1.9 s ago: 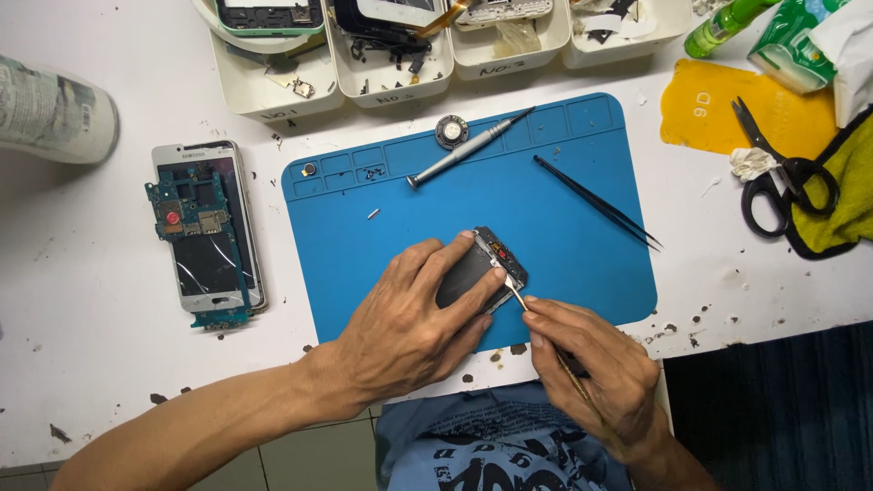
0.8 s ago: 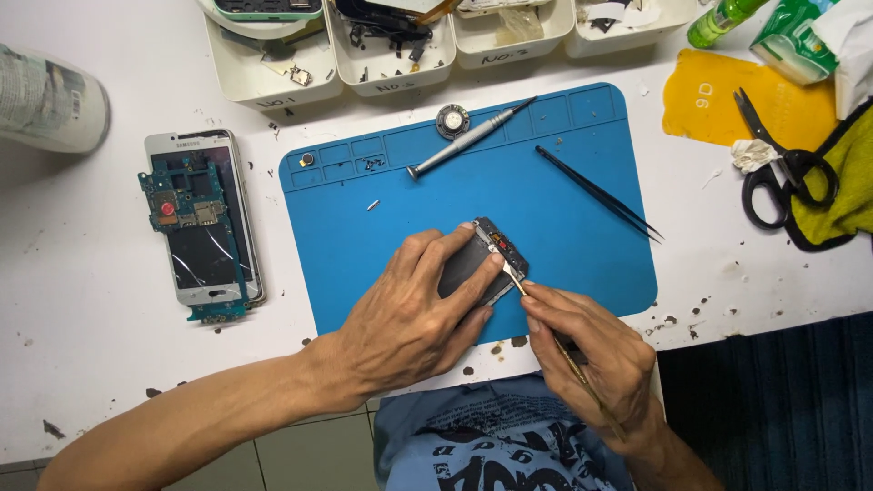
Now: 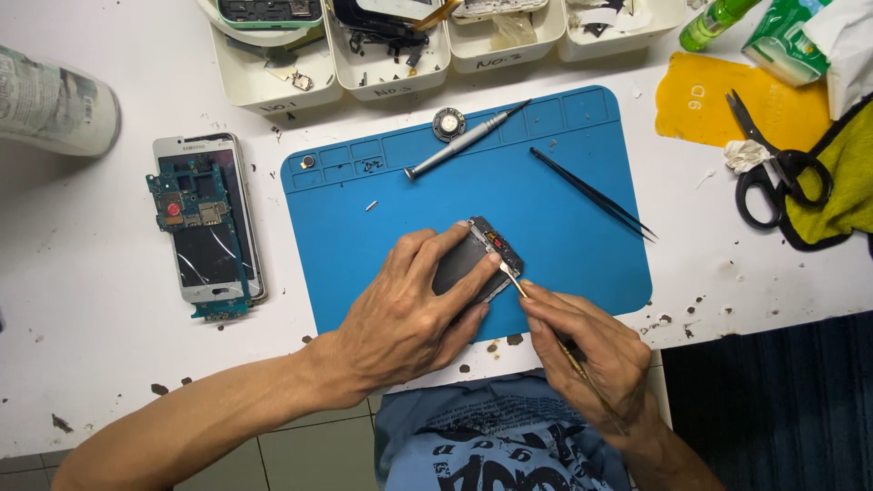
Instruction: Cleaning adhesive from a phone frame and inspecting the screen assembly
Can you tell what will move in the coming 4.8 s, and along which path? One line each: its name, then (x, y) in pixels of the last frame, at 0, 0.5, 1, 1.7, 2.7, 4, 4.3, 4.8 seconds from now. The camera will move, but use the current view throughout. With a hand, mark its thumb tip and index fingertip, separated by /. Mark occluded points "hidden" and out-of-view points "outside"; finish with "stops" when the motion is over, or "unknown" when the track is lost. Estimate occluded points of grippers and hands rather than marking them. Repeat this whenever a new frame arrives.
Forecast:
brass-handled scraper tool: (563, 349) (553, 342) (561, 346) (556, 341) (552, 337) (561, 342) (555, 338) (615, 359)
left hand: (485, 307)/(494, 254) (484, 306)/(487, 251) (485, 307)/(491, 257) (484, 308)/(487, 251) (485, 306)/(486, 249) (485, 308)/(490, 259) (486, 307)/(487, 256) (488, 316)/(496, 272)
right hand: (529, 320)/(526, 300) (518, 313)/(515, 295) (534, 323)/(526, 303) (525, 310)/(518, 295) (521, 309)/(515, 293) (529, 312)/(523, 296) (521, 306)/(518, 292) (573, 335)/(560, 322)

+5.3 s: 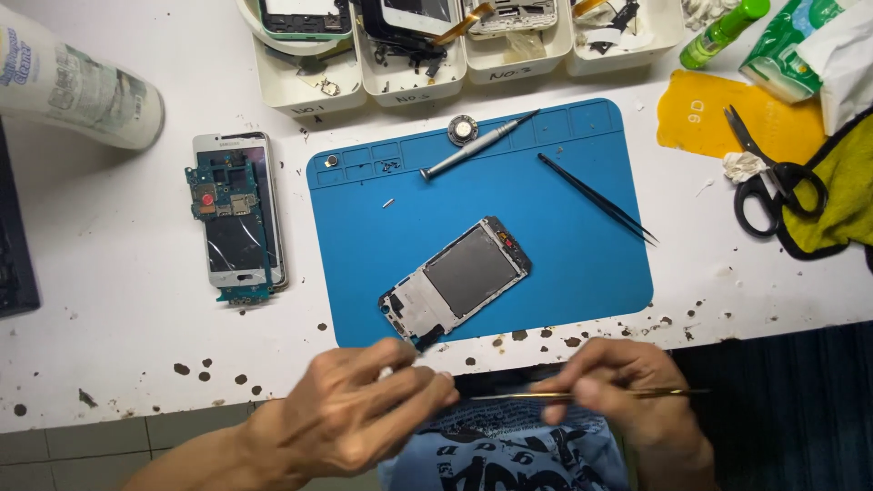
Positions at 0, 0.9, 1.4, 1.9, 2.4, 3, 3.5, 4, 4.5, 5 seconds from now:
brass-handled scraper tool: (589, 394) (602, 339) (579, 338) (570, 333) (567, 330) (553, 322) (547, 317) (565, 321) (545, 325) (539, 325)
left hand: (456, 399)/(445, 388) (391, 281)/(368, 266) (482, 308)/(511, 267) (483, 306)/(509, 256) (481, 309)/(504, 252) (479, 307)/(494, 245) (482, 310)/(491, 239) (482, 313)/(476, 261) (479, 311)/(495, 251) (479, 309)/(495, 248)
right hand: (573, 386)/(559, 389) (569, 315)/(574, 300) (547, 306)/(548, 291) (541, 306)/(545, 291) (537, 301)/(540, 289) (522, 289)/(524, 278) (513, 282)/(516, 271) (532, 293)/(532, 280) (511, 297)/(511, 282) (508, 294)/(501, 279)

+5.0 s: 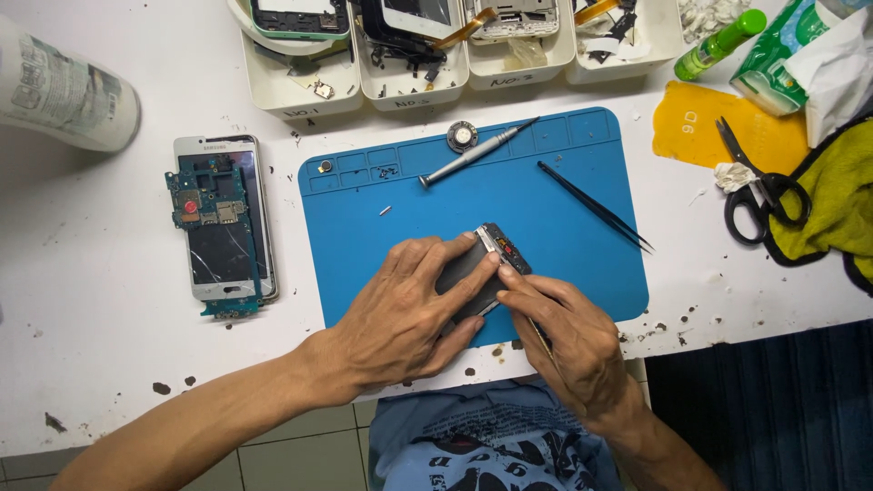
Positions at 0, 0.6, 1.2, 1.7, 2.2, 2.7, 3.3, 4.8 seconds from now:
brass-handled scraper tool: (540, 337) (547, 334) (540, 333) (549, 329) (540, 331) (548, 329) (541, 328) (577, 320)
left hand: (478, 320)/(495, 259) (478, 321)/(499, 262) (478, 322)/(498, 256) (477, 321)/(500, 263) (477, 320)/(497, 259) (480, 322)/(492, 260) (480, 322)/(484, 262) (470, 272)/(474, 237)
right hand: (507, 305)/(502, 291) (516, 314)/(516, 298) (508, 305)/(503, 288) (520, 309)/(516, 291) (509, 304)/(499, 287) (517, 313)/(514, 295) (509, 305)/(507, 287) (533, 288)/(526, 285)

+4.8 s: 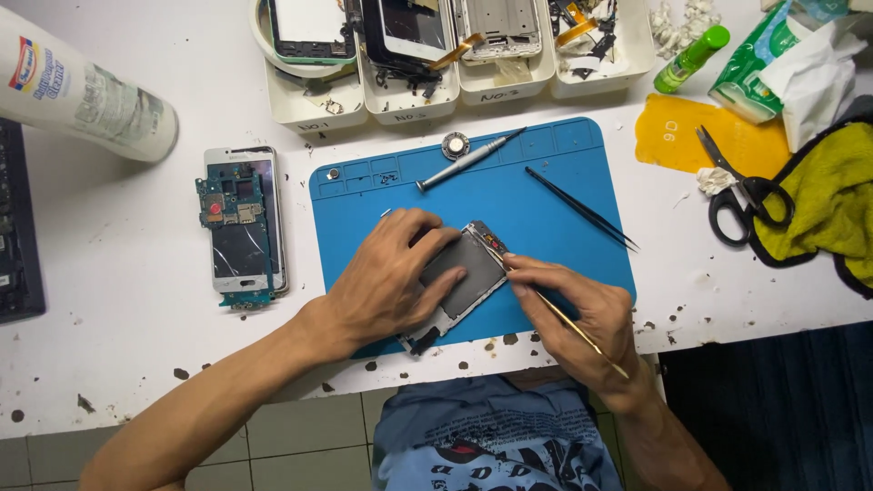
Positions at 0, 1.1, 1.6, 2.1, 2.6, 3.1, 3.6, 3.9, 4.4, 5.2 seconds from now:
brass-handled scraper tool: (555, 310) (534, 315) (537, 313) (530, 314) (558, 290) (561, 293) (571, 294) (558, 305) (534, 313) (547, 298)
left hand: (460, 267)/(463, 235) (458, 268)/(470, 243) (458, 267)/(468, 242) (457, 268)/(469, 243) (458, 243)/(461, 221) (452, 225)/(445, 228) (461, 223)/(455, 224) (463, 218)/(459, 218) (464, 240)/(463, 221) (463, 236)/(464, 218)
right hand: (516, 281)/(508, 276) (506, 282)/(487, 283) (509, 280)/(491, 280) (501, 279)/(477, 278) (526, 271)/(521, 264) (533, 272)/(525, 265) (543, 273)/(540, 269) (522, 282)/(518, 275) (507, 283)/(488, 284) (515, 270)/(507, 266)

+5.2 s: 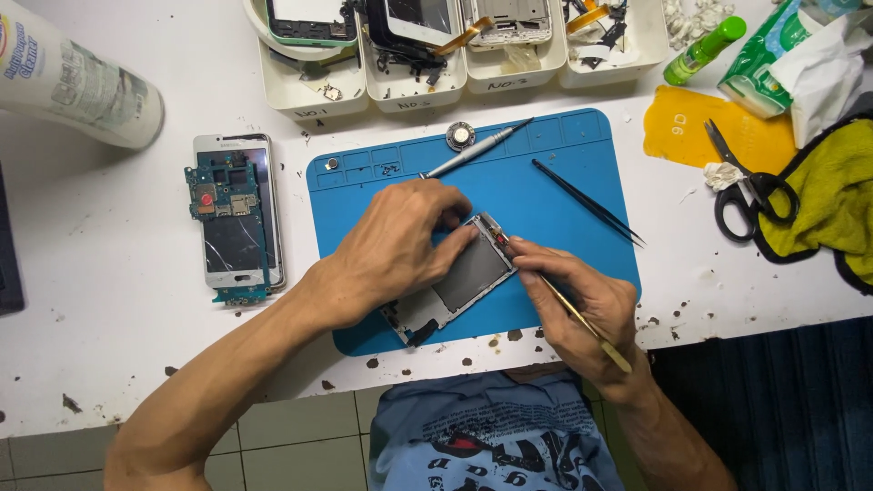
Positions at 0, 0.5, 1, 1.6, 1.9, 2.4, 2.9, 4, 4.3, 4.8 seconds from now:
brass-handled scraper tool: (558, 296) (567, 295) (584, 293) (559, 307) (558, 304) (545, 306) (542, 304) (537, 305) (531, 310) (531, 311)
left hand: (469, 230)/(471, 212) (466, 222)/(455, 217) (474, 211)/(467, 215) (471, 208)/(468, 212) (450, 218)/(450, 226) (459, 259)/(458, 233) (459, 260)/(465, 229) (457, 261)/(461, 231) stops
right hand: (525, 267)/(516, 263) (535, 270)/(529, 265) (549, 272)/(549, 256) (520, 282)/(514, 280) (522, 277)/(514, 273) (511, 274)/(502, 270) (510, 272)/(499, 268) (503, 273)/(491, 274) (500, 273)/(483, 274) (501, 276)/(481, 279)

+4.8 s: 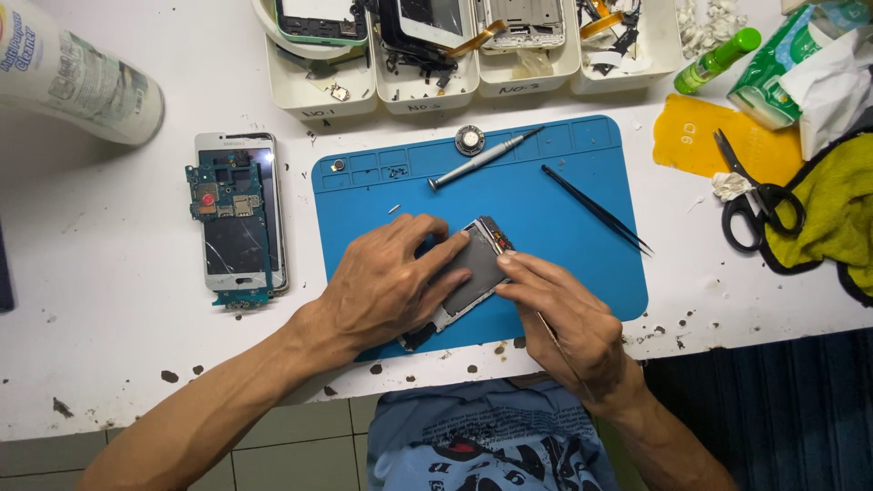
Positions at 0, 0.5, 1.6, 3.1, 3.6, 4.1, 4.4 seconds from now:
brass-handled scraper tool: (543, 322) (540, 320) (581, 309) (648, 361) (576, 343) (568, 343) (567, 347)
left hand: (464, 268)/(468, 240) (463, 269)/(469, 239) (462, 265)/(473, 216) (343, 278)/(306, 288) (487, 311)/(510, 267) stops
right hand: (512, 285)/(491, 289) (510, 284)/(490, 288) (542, 294)/(539, 289) (603, 348)/(607, 332) (540, 324)/(539, 309) (532, 319)/(532, 304) (526, 320)/(528, 302)

